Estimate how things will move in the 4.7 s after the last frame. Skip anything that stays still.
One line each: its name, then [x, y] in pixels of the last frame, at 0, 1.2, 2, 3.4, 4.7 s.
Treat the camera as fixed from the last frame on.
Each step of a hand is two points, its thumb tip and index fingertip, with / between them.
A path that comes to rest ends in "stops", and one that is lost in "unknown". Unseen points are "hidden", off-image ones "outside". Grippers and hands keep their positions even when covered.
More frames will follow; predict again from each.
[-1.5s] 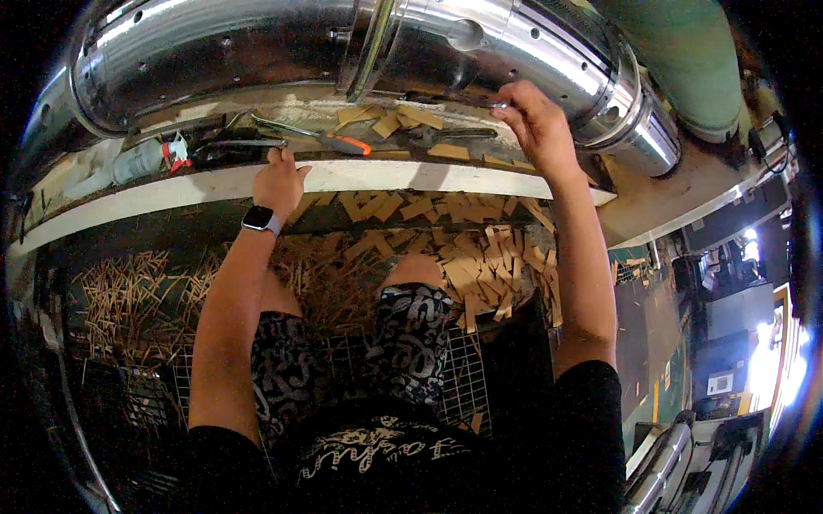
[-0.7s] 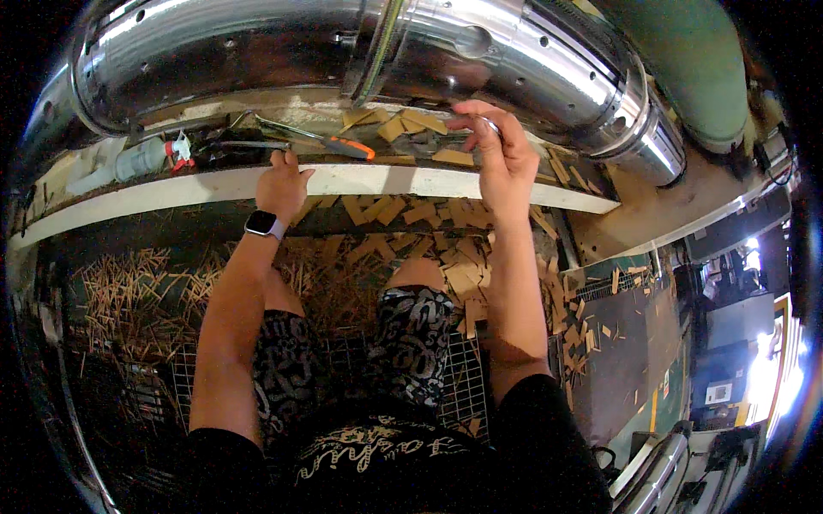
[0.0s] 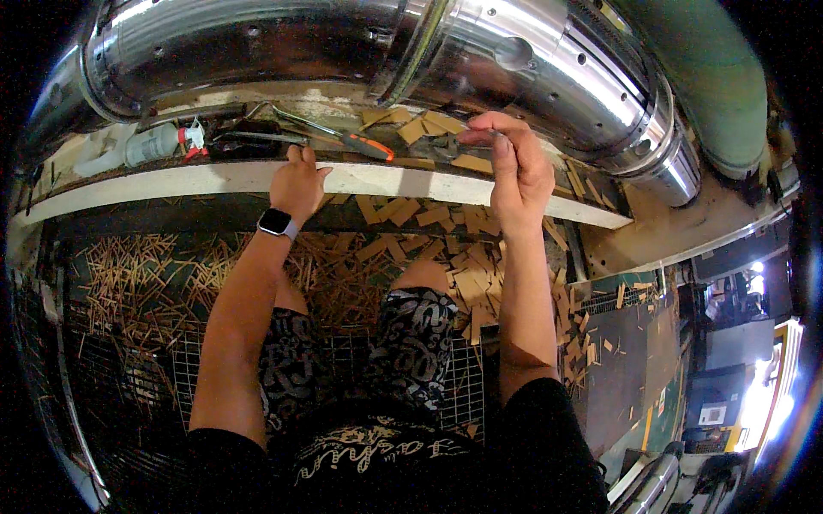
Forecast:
silver hex key: [495, 132] [506, 118] [511, 108] [501, 120] [460, 177]
right hand: [496, 135]/[481, 126] [493, 116]/[505, 126] [487, 99]/[487, 119] [533, 132]/[475, 112] [471, 206]/[440, 150]

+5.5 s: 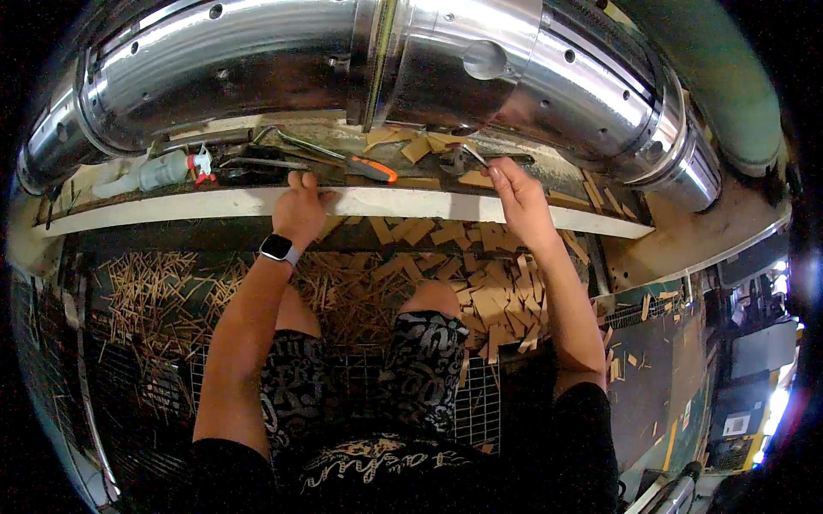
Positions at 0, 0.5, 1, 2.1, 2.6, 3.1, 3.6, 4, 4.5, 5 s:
silver hex key: [478, 158] [476, 146] [459, 154] [469, 159] [476, 143] [470, 146] [464, 147] [462, 147] [465, 151] [458, 146]
right hand: [491, 172]/[493, 175] [489, 160]/[495, 160] [464, 169]/[457, 185] [475, 178]/[472, 193] [488, 154]/[496, 157] [486, 153]/[495, 157] [475, 154]/[489, 167] [468, 158]/[485, 172] [479, 163]/[488, 171] [476, 158]/[483, 160]

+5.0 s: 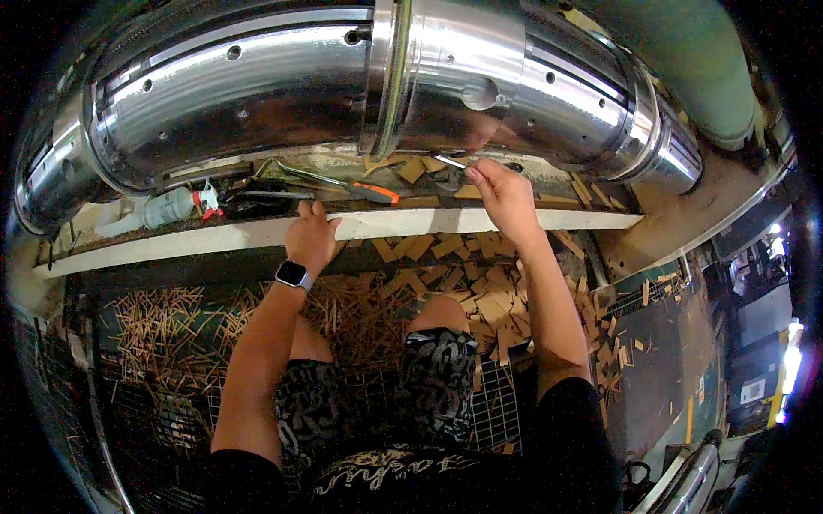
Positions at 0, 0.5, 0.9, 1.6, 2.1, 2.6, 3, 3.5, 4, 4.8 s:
silver hex key: [455, 164] [452, 160] [453, 170] [408, 201] [448, 169] [451, 158] [446, 165] [448, 163] [442, 171] [445, 169]
left hand: [336, 221]/[314, 207] [310, 221]/[290, 210] [288, 223]/[273, 217] [284, 222]/[272, 218] [284, 222]/[274, 213] [286, 223]/[272, 216] [281, 224]/[270, 216] stops
right hand: [472, 174]/[479, 176] [470, 168]/[481, 167] [461, 183]/[470, 186] [412, 216]/[397, 233] [457, 180]/[459, 202] [467, 161]/[482, 170] [454, 172]/[470, 188] [456, 170]/[471, 182] [454, 185]/[462, 198] [451, 182]/[461, 196]

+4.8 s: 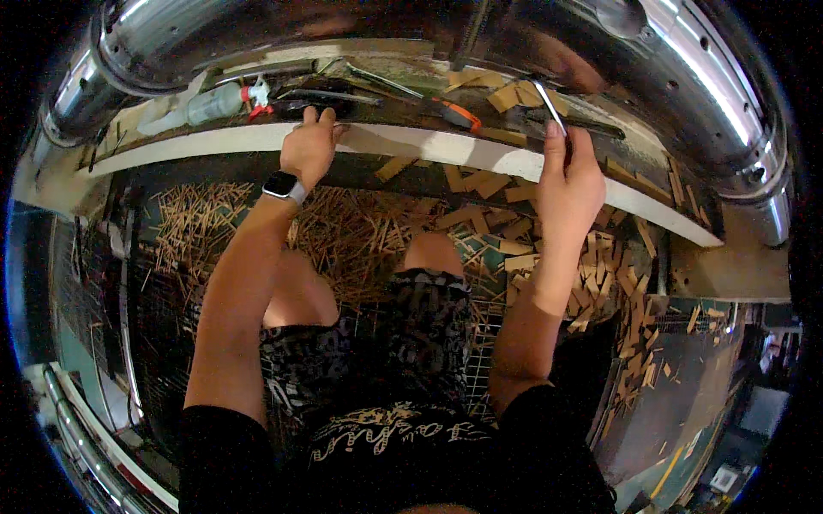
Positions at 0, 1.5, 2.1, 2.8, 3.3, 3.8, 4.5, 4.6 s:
silver hex key: [550, 108] [595, 138] [578, 131] [584, 124] [577, 112] [581, 119] [605, 153] [606, 143]
left hand: [338, 128]/[329, 119] [287, 138]/[282, 127] [283, 139]/[277, 125] [289, 128]/[278, 110] [286, 126]/[275, 108] [287, 126]/[276, 114] [253, 135]/[235, 131] [253, 136]/[234, 134]
right hand: [555, 126]/[562, 146] [593, 141]/[594, 156] [579, 140]/[572, 162] [590, 137]/[590, 161] [586, 122]/[598, 141] [586, 135]/[589, 159] [607, 169]/[612, 162] [612, 162]/[616, 147]

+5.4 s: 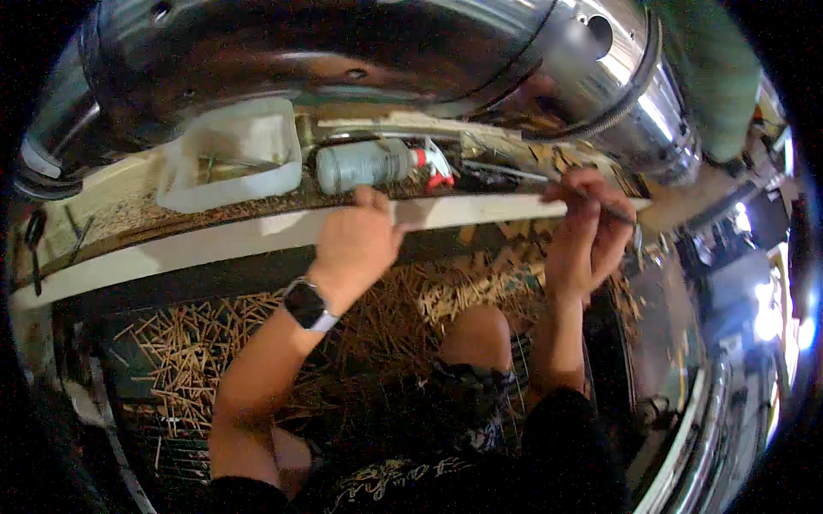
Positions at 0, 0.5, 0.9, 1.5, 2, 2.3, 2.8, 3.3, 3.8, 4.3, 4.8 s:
silver hex key: [607, 209] [603, 143] [599, 149] [590, 129] [570, 111] [567, 122] [573, 118] [567, 125] [560, 119] [572, 119] [566, 111]
left hand: [400, 228]/[375, 207] [353, 232]/[338, 204] [349, 227]/[333, 206] [354, 221]/[326, 205] stops
right hand: [591, 203]/[597, 187] [583, 135]/[581, 125] [587, 142]/[584, 131] [551, 121]/[554, 106] [542, 109]/[557, 107] [548, 119]/[621, 95] [612, 129]/[633, 116] [616, 137]/[627, 123] [627, 134]/[626, 117] [616, 146]/[618, 129] [606, 121]/[613, 115]

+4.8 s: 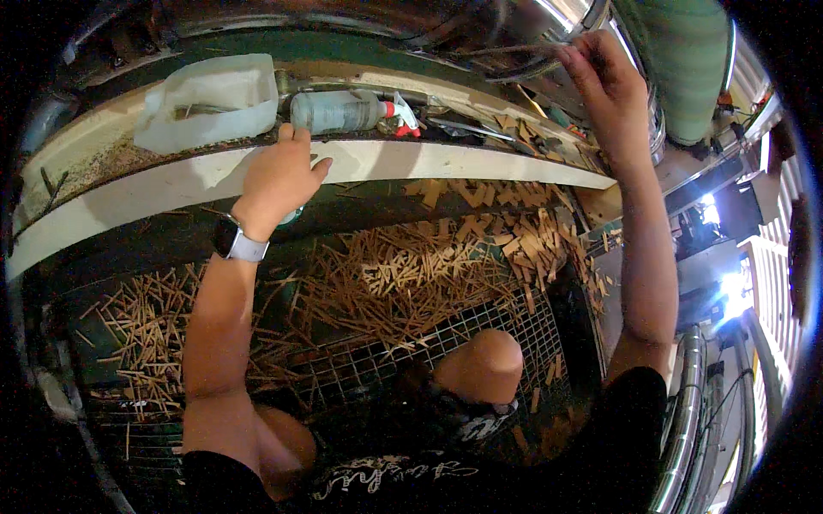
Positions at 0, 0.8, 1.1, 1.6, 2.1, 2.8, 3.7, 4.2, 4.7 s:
silver hex key: [527, 48] [450, 201] [476, 71] [466, 61] [450, 75] [468, 114] [477, 92] [496, 78] [498, 75]
right hand: [562, 53]/[569, 52] [417, 150]/[417, 146] [483, 80]/[483, 75] [476, 69]/[482, 71] [445, 90]/[448, 84] [487, 134]/[482, 149] [493, 102]/[500, 112] [511, 87]/[514, 122] [513, 83]/[516, 119]

